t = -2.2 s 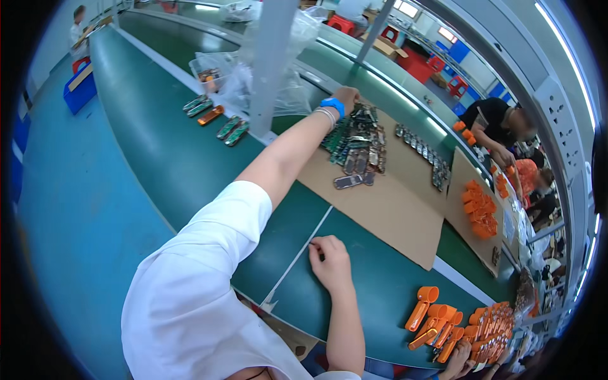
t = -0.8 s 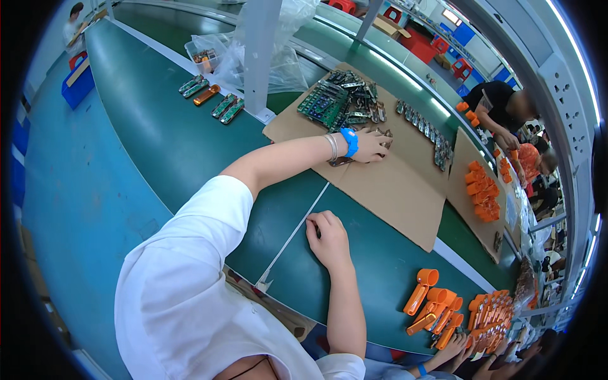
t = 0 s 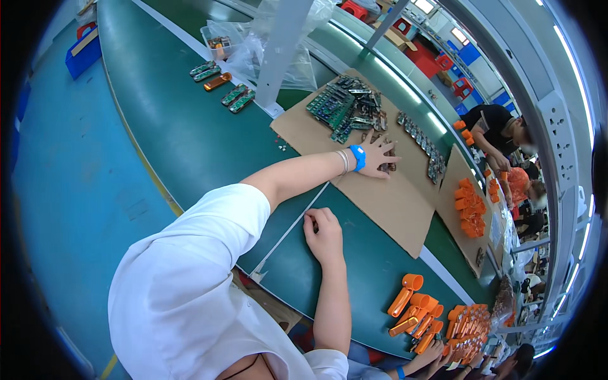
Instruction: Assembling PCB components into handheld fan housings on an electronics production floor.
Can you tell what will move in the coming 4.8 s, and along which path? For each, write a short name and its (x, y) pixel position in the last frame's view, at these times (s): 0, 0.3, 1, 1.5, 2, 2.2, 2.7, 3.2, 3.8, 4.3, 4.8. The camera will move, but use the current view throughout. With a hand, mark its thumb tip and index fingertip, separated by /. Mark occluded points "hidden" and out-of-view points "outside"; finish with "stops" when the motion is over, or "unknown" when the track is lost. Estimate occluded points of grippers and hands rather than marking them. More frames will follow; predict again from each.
bunch of metallic handle shells: (384, 160) (394, 162) (388, 168) (388, 168) (391, 170) (397, 166) (394, 161) stops
left hand: (388, 178)/(398, 158) (391, 182)/(399, 168) (399, 147)/(396, 143) (399, 150)/(390, 148) (401, 161)/(406, 153) (396, 177)/(403, 150) (394, 171)/(398, 151) (319, 127)/(316, 112) (342, 104)/(339, 94) (326, 134)/(327, 128) (228, 35)/(222, 32)
right hand: (307, 218)/(308, 216) (306, 218)/(306, 216) (305, 220)/(307, 218) (305, 220)/(306, 217) (305, 218)/(306, 215) (306, 217)/(307, 215) (311, 216)/(311, 214) (323, 215)/(324, 214) (322, 215)/(324, 214) (324, 216)/(325, 215) (326, 221)/(327, 220)

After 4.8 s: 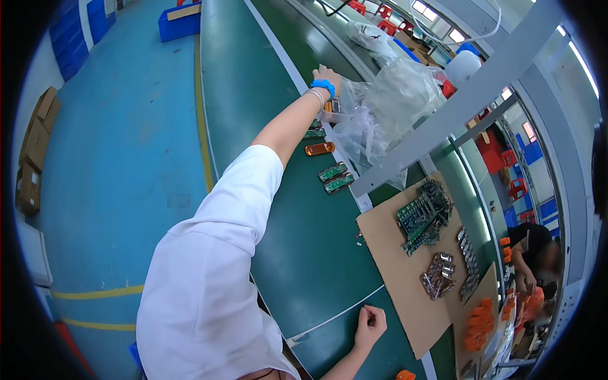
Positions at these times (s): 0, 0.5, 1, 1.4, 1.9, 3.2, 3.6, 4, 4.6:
shiny orange handle shell: hidden hidden (367, 193) (392, 314) (409, 309) hidden hidden hidden hidden
left hand: (338, 89)/(332, 83) (341, 87)/(337, 83) (380, 187)/(382, 193) (397, 315)/(412, 312) (416, 305)/(421, 306) (408, 285)/(417, 277) (350, 279)/(357, 276) (349, 279)/(354, 279) (349, 279)/(353, 280)
right hand: (364, 309)/(366, 309) (365, 312)/(367, 311) (365, 306)/(367, 306) (365, 304)/(368, 302) (362, 303)/(365, 301) (358, 303)/(361, 299) (368, 346)/(372, 343) outside (377, 378)/outside

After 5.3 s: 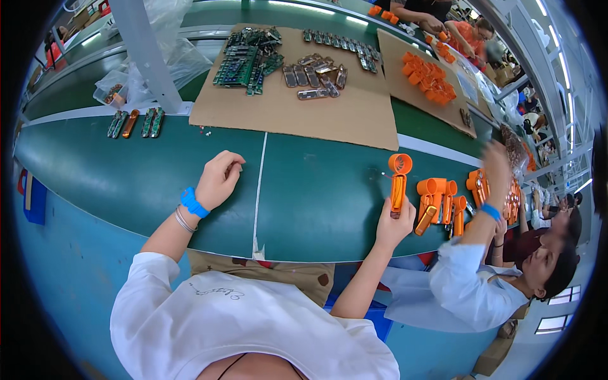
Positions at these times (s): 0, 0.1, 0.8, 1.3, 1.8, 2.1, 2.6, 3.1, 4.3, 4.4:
orange handheld fan housing: (398, 185) (398, 186) (388, 185) (392, 188) (396, 184) (400, 183) (329, 206) (290, 227) (269, 226) (269, 226)
green circuit board in handle shell: hidden hidden (382, 78) (382, 78) (373, 75) (343, 95) (191, 213) (220, 236) (241, 232) (242, 232)
right hand: (389, 200)/(402, 194) (389, 200)/(402, 194) (382, 199)/(395, 194) (383, 203)/(395, 198) (374, 206)/(388, 199) (379, 202)/(393, 196) (325, 224)/(340, 211) (292, 245)/(311, 241) (289, 216)/(289, 214) (289, 216)/(288, 215)

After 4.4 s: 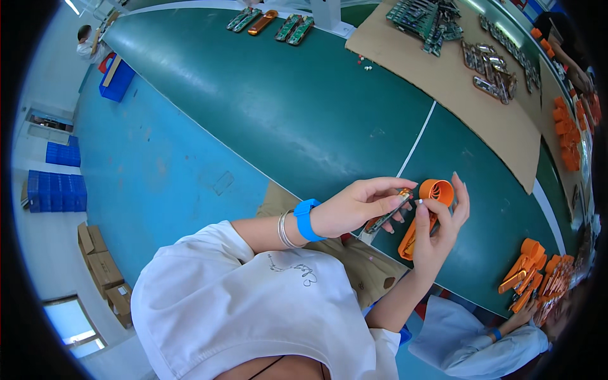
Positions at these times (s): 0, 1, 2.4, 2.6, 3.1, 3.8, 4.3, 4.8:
orange handheld fan housing: (423, 219) (422, 220) (420, 222) (426, 220) (428, 223) (425, 222) (427, 222) (486, 247)
green circuit board in handle shell: (387, 212) (392, 213) (402, 218) (407, 212) (402, 210) (406, 212) (393, 210) (463, 231)
left hand: (400, 200)/(416, 184) (401, 206)/(418, 191) (387, 217)/(405, 196) (401, 212)/(418, 189) (403, 210)/(419, 188) (402, 212)/(421, 190) (407, 201)/(419, 182) (393, 221)/(409, 205)
right hand: (421, 207)/(422, 207) (417, 212)/(418, 213) (406, 212)/(405, 212) (417, 209)/(417, 209) (422, 210)/(423, 211) (419, 206)/(418, 208) (405, 233)/(442, 225) (470, 252)/(490, 250)

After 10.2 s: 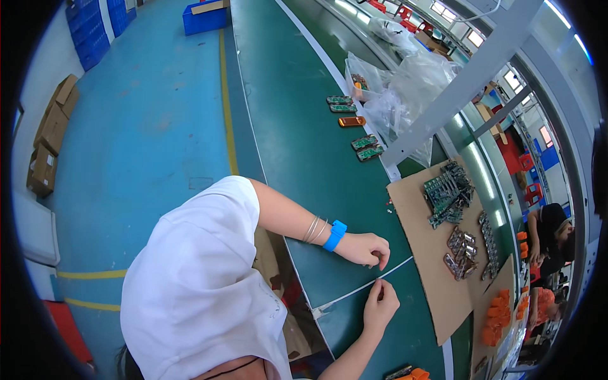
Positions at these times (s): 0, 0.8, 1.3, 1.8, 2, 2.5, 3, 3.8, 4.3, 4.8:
left hand: (373, 264)/(376, 269) (371, 262)/(374, 267) (361, 253)/(365, 257) (365, 253)/(367, 259) (365, 255)/(367, 261) (361, 257)/(365, 263) (357, 257)/(360, 264) (359, 248)/(363, 254) (359, 246)/(362, 253) (352, 250)/(364, 251)
right hand: (380, 282)/(379, 282) (378, 281)/(379, 278) (368, 274)/(370, 270) (369, 277)/(370, 276) stops

